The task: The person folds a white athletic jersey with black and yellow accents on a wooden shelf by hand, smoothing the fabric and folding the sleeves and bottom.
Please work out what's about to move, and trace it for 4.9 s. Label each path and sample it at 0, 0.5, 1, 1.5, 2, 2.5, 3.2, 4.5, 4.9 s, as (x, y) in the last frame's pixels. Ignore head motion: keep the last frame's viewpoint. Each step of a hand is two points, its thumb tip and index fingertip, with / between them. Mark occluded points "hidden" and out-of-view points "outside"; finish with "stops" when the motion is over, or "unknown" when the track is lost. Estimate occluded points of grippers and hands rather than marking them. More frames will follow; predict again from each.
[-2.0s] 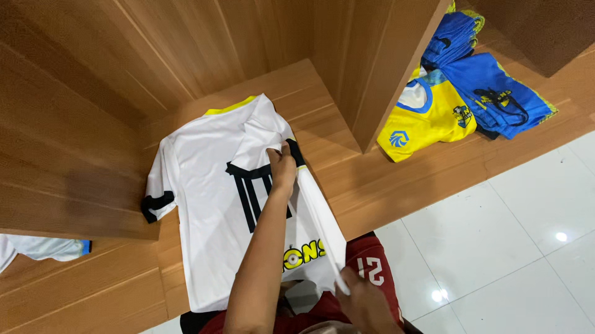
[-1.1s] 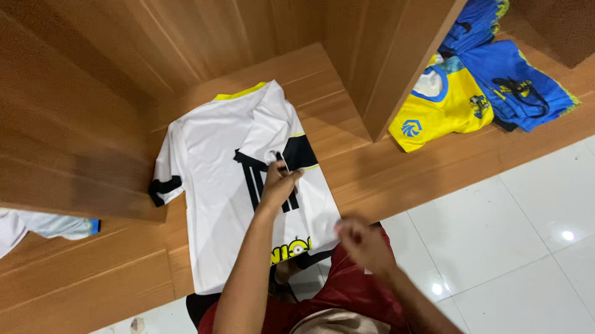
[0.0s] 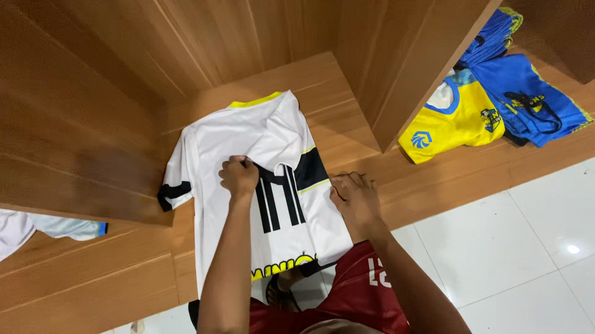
left hand: (245, 161)/(242, 161) (224, 141)/(216, 140) (260, 109)/(256, 106) (252, 129)/(247, 121) (307, 191)/(297, 196) (292, 197)/(282, 195) (331, 284)/(327, 273) (277, 169)/(273, 174) (306, 227)/(298, 234)
right hand: (332, 190)/(338, 184) (252, 188)/(258, 171) (273, 156)/(274, 157) (294, 156)/(297, 160) (320, 160)/(321, 153) (318, 168)/(318, 153) (305, 165)/(293, 152) (314, 159)/(319, 160) (312, 162)/(318, 158)

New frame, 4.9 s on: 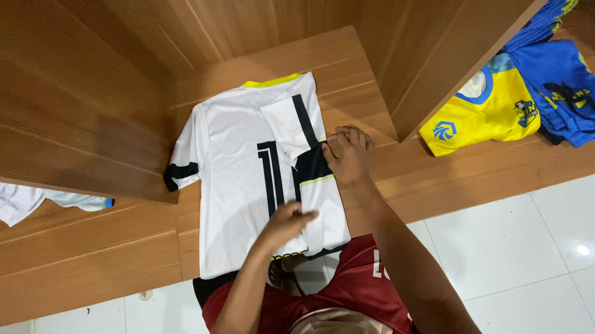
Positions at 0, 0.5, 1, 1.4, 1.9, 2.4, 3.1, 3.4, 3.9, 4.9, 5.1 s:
white jersey with black and yellow accents: (265, 172) (264, 172) (264, 175) (264, 174) (266, 169) (267, 169) (267, 174) (270, 177) (286, 169) (292, 161) (291, 164)
left hand: (314, 214)/(305, 221) (322, 267)/(312, 275) (316, 274)/(311, 278) (304, 278)/(305, 273) (274, 176)/(281, 181) (270, 119)/(264, 112) (306, 172)/(302, 151) (305, 189)/(300, 166) (319, 170)/(310, 150) (216, 154)/(206, 146) (198, 141)/(197, 140)
right hand: (324, 146)/(331, 143) (319, 141)/(321, 137) (287, 123)/(297, 124) (280, 123)/(289, 131) (304, 125)/(311, 124) (308, 123)/(313, 125) (337, 125)/(336, 117) (318, 176)/(315, 159) (339, 155)/(333, 140) (332, 163)/(331, 144) (330, 158)/(330, 145)

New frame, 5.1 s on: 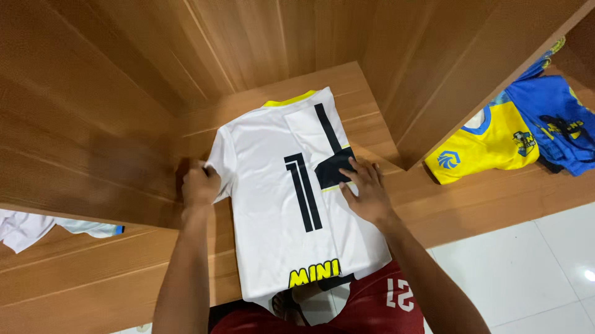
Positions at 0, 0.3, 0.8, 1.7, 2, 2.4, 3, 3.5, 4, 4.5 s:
white jersey with black and yellow accents: (299, 190) (299, 186) (303, 180) (306, 185) (309, 190) (310, 199) (313, 199) (318, 197) (317, 195) (315, 192)
left hand: (209, 168)/(208, 166) (246, 113)/(249, 114) (263, 132)/(272, 115) (255, 207)/(255, 207) (268, 303)/(257, 301) (277, 301)/(271, 307) (343, 333)/outside (363, 318)/(365, 312) (314, 291)/(302, 282) (294, 275)/(298, 291)
right hand: (339, 185)/(338, 173) (266, 153)/(277, 132) (292, 123)/(289, 132) (288, 139)/(301, 143) (286, 185)/(301, 200) (286, 185)/(292, 190) (297, 170)/(301, 169) (307, 172)/(312, 169) (306, 181)/(305, 165) (309, 177)/(304, 166)

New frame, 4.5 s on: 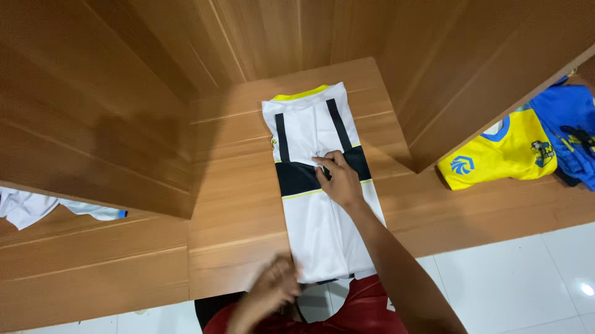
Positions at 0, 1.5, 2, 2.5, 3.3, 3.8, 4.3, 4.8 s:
left hand: (298, 267)/(300, 283) (311, 172)/(300, 155) (293, 165)/(293, 149) (285, 266)/(290, 265) (309, 298)/(305, 301) (284, 270)/(296, 266) (311, 286)/(312, 258) (297, 282)/(300, 269)
right hand: (318, 169)/(313, 157) (329, 180)/(333, 159) (329, 169)/(334, 152) (408, 259)/(409, 268) (380, 279)/(391, 278) (392, 247)/(399, 251) (369, 270)/(365, 255) (386, 261)/(375, 248)

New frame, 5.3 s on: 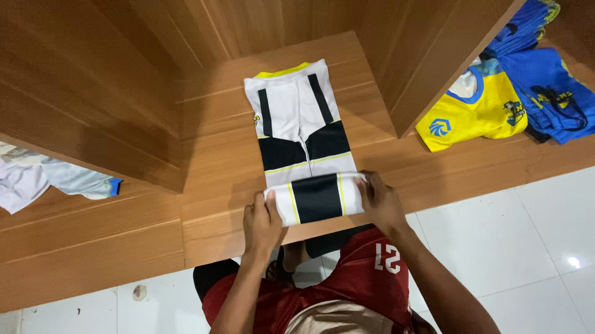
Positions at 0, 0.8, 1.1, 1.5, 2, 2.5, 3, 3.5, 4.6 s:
white jersey with black and yellow accents: (303, 147) (302, 139) (305, 141) (305, 176) (319, 194) (312, 169) (308, 170) (311, 171) (328, 219)
left hand: (271, 195)/(270, 203) (309, 187)/(300, 167) (301, 212)/(288, 178) (294, 259)/(294, 221) (282, 247)/(288, 239) (263, 154)/(265, 163) (292, 149)/(289, 139) (292, 152)/(278, 140) (293, 243)/(299, 245)
right hand: (357, 180)/(359, 177) (317, 178)/(317, 159) (344, 189)/(345, 159) (361, 233)/(347, 208) (384, 232)/(372, 215) (341, 134)/(347, 134) (316, 145)/(317, 135) (326, 145)/(331, 128) (308, 212)/(311, 186)

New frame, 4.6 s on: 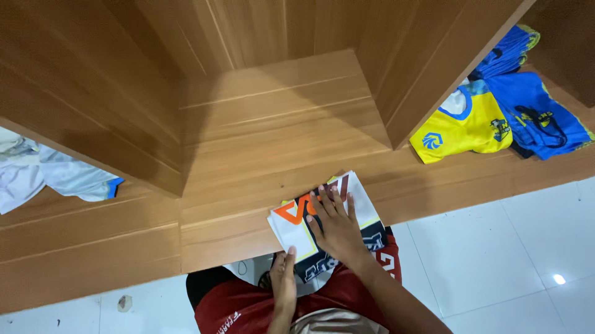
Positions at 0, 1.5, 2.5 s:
white jersey with black and yellow accents: (327, 225) (299, 209) (454, 203)
left hand: (292, 248)/(297, 252) (260, 216)/(250, 219) (431, 193)/(422, 184)
right hand: (308, 217)/(312, 192) (339, 189)/(342, 191) (483, 201)/(489, 202)

